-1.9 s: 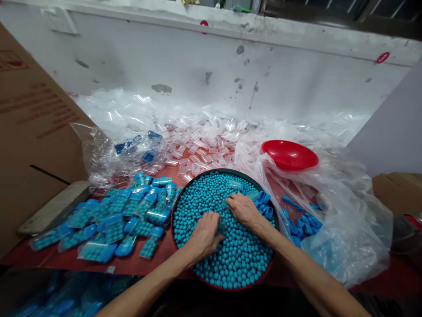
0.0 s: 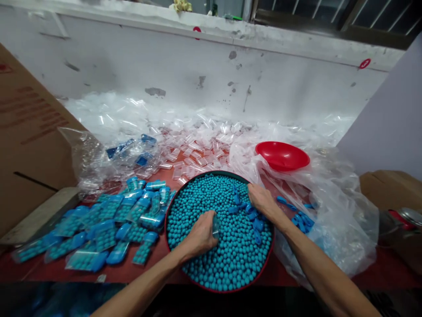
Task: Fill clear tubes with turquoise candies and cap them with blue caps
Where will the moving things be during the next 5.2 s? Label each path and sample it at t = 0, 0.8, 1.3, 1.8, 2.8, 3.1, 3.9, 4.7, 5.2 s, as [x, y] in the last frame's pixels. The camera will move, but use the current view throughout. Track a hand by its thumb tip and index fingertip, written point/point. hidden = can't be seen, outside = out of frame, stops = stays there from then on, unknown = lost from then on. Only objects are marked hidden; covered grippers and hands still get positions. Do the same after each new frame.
clear plastic tube: [216, 227] [218, 226] [219, 222] [197, 211] [211, 207] [213, 204] hidden [212, 216] [221, 220]
left hand: [214, 238]/[217, 218] [216, 237]/[222, 216] [217, 233]/[217, 209] [198, 222]/[197, 200] [221, 214]/[210, 196] [221, 215]/[209, 196] unknown
right hand: [250, 191]/[247, 193] [221, 199]/[216, 194] [212, 201]/[206, 198] [211, 180]/[208, 187] [212, 178]/[208, 181] [213, 182]/[209, 191] [206, 206]/[203, 196] [234, 210]/[234, 210] [228, 211]/[224, 208]

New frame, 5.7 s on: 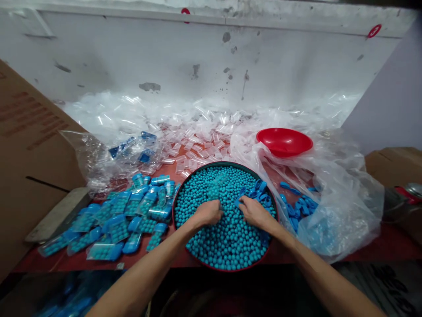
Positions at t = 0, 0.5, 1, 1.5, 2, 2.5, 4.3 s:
clear plastic tube: [227, 207] [230, 206] [227, 205] [224, 214] [221, 213] [225, 216] [225, 218]
blue tube cap: hidden [241, 196] [232, 200] [229, 204] [238, 200] [229, 207] [229, 212]
right hand: [237, 205]/[236, 203] [239, 201]/[236, 194] [238, 206]/[231, 196] [240, 207]/[233, 203] [242, 205]/[235, 201] [236, 210]/[230, 209] [235, 208]/[231, 190]

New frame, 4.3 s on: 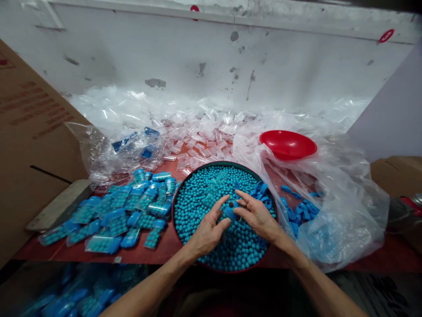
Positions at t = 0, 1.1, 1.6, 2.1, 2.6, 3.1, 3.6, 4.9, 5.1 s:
clear plastic tube: [226, 218] [210, 232] [137, 191] hidden hidden hidden hidden hidden hidden
blue tube cap: [229, 212] [211, 224] [140, 186] hidden hidden hidden hidden hidden hidden
clear plastic tube: hidden hidden [209, 198] [219, 206] [215, 214] [214, 212] [215, 218] [219, 223] [220, 218]
blue tube cap: hidden hidden hidden hidden [236, 193] [236, 190] [229, 195] [225, 213] [224, 209]
left hand: [230, 220]/[228, 197] [219, 227]/[219, 220] [144, 193]/[131, 179] [220, 209]/[223, 205] [215, 210]/[217, 211] [220, 209]/[219, 206] [219, 214]/[218, 209] [226, 219]/[229, 206] [225, 217]/[225, 202]
right hand: [235, 208]/[233, 190] [207, 254]/[209, 211] [210, 202]/[210, 204] [227, 198]/[223, 197] [229, 221]/[230, 219] [232, 185]/[233, 189] [233, 202]/[232, 194] [232, 217]/[223, 220] [232, 214]/[222, 215]

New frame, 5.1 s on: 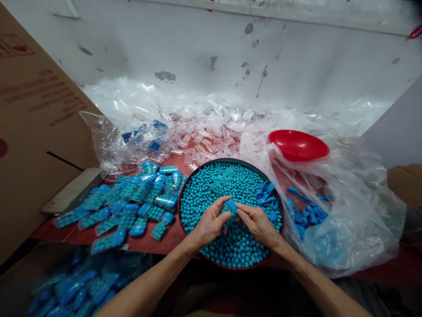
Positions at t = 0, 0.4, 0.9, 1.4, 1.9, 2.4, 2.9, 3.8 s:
clear plastic tube: [226, 215] [226, 219] [225, 221] [225, 220] [223, 221] [223, 215] [224, 222] [223, 224]
blue tube cap: [231, 206] [233, 212] [232, 215] [232, 214] [225, 213] [225, 212] [224, 213] [225, 217]
left hand: [232, 214]/[232, 199] [235, 222]/[236, 203] [234, 224]/[235, 204] [235, 229]/[235, 204] [233, 221]/[231, 205] [230, 225]/[229, 208] [230, 219]/[230, 203] [231, 221]/[229, 211]
right hand: [238, 212]/[228, 211] [240, 218]/[236, 225] [239, 221]/[234, 227] [239, 221]/[229, 223] [234, 216]/[225, 209] [232, 214]/[228, 204] [223, 241]/[227, 202] [232, 221]/[226, 215]

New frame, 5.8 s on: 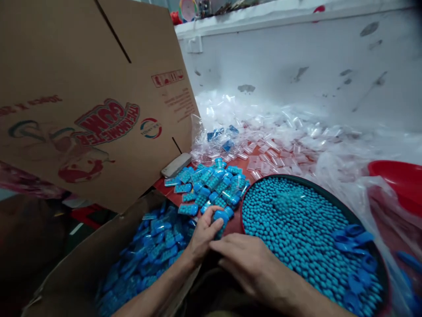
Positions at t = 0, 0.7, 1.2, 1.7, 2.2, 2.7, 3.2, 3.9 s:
clear plastic tube: [218, 225] [220, 178] hidden hidden hidden hidden hidden hidden
blue tube cap: [222, 217] [224, 174] hidden hidden hidden hidden hidden hidden
clear plastic tube: hidden [279, 198] [296, 220] [292, 228] [292, 227] [295, 229] [295, 230] [298, 233]
blue tube cap: hidden hidden hidden [335, 228] [307, 214] [302, 224] [301, 224] [305, 227]
left hand: [222, 213]/[220, 205] [230, 178]/[229, 169] [300, 222]/[300, 223] [302, 228]/[299, 228] [304, 228]/[299, 220] [305, 232]/[304, 227] [307, 232]/[303, 217] [307, 235]/[303, 223]
right hand: [235, 276]/[220, 258] [285, 205]/[280, 203] [302, 226]/[296, 220] [334, 228]/[337, 228] [304, 214]/[304, 217] [309, 229]/[297, 217] [308, 227]/[297, 217] [311, 228]/[303, 219]

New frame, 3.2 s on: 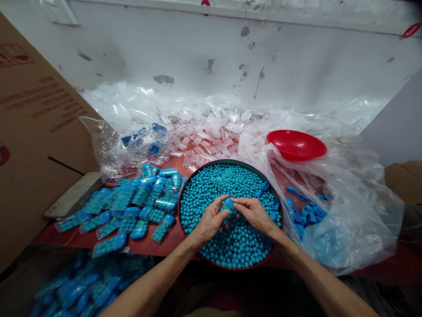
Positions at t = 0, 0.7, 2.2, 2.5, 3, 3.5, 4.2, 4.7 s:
clear plastic tube: hidden hidden [218, 185] [232, 194] [225, 209] [223, 210] [226, 210] [226, 212]
blue tube cap: hidden hidden hidden hidden [242, 208] [230, 205] stops
left hand: [232, 210]/[230, 197] [231, 214]/[229, 204] [202, 190]/[199, 174] [233, 200]/[235, 188] [232, 210]/[230, 207] [230, 209]/[228, 207] [230, 212]/[230, 206] [234, 210]/[232, 202]
right hand: [234, 205]/[227, 199] [232, 206]/[228, 200] [219, 187]/[216, 181] [241, 197]/[234, 190] [249, 209]/[246, 210] [242, 211]/[233, 200] [239, 206]/[232, 200] [237, 212]/[229, 207]

